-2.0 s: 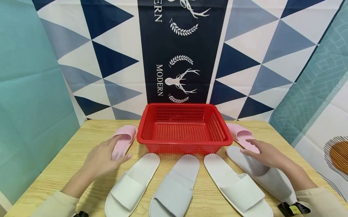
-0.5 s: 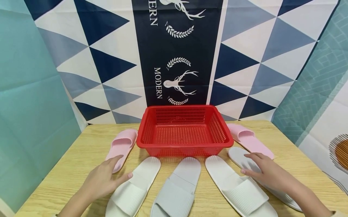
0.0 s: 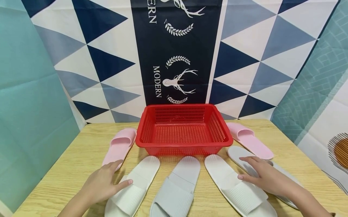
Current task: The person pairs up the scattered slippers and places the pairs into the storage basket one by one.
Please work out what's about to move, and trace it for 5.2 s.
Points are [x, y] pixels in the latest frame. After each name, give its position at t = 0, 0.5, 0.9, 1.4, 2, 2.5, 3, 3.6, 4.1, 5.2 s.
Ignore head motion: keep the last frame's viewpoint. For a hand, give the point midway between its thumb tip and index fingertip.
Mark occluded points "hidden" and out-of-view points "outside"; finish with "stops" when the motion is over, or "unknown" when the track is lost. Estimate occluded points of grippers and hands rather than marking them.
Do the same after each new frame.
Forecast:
white slipper: [237, 187] [237, 187] [237, 187] [237, 187] [236, 187] [234, 185] [231, 182] stops
left hand: [133, 171] [135, 176] [136, 183] [137, 186] [137, 185] [136, 183] [138, 180] [138, 176] [136, 178] [138, 181]
right hand: [244, 169] [245, 175] [246, 177] [246, 182] [246, 183] [244, 181] [241, 177] [239, 175] [243, 177] [241, 178]

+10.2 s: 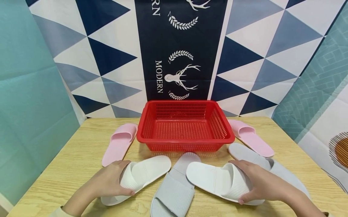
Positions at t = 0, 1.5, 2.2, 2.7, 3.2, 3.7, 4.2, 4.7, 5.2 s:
white slipper: [136, 177] [139, 174] [141, 171] [145, 168] [146, 168] [147, 170] stops
white slipper: [226, 182] [226, 179] [224, 177] [225, 176] [224, 175] [223, 174] [221, 174] [219, 173] [217, 172]
left hand: [139, 178] [140, 174] [142, 171] [144, 168] [145, 168] [146, 169] stops
right hand: [238, 181] [239, 177] [238, 174] [239, 173] [238, 172] [236, 171] [234, 171] [231, 170] [228, 169]

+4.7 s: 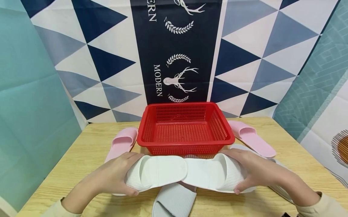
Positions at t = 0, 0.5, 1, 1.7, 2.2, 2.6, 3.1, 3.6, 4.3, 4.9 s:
white slipper: [219, 174] [217, 173] [215, 173] [214, 173] [213, 173] [211, 172] stops
right hand: [230, 171] [228, 170] [226, 170] [226, 171] [225, 171] [222, 170] stops

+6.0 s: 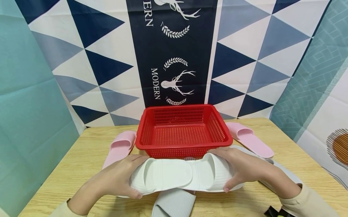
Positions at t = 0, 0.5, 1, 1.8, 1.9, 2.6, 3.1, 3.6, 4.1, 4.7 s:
white slipper: [154, 176] [154, 176] [154, 176] [155, 176] [156, 176] [157, 176] [158, 176] [159, 175] [161, 176] [162, 176]
left hand: [153, 175] [152, 176] [153, 176] [154, 176] [155, 176] [155, 177] [156, 176] [157, 176] [159, 176] [160, 176]
right hand: [219, 172] [218, 171] [217, 171] [216, 170] [216, 170] [215, 170] stops

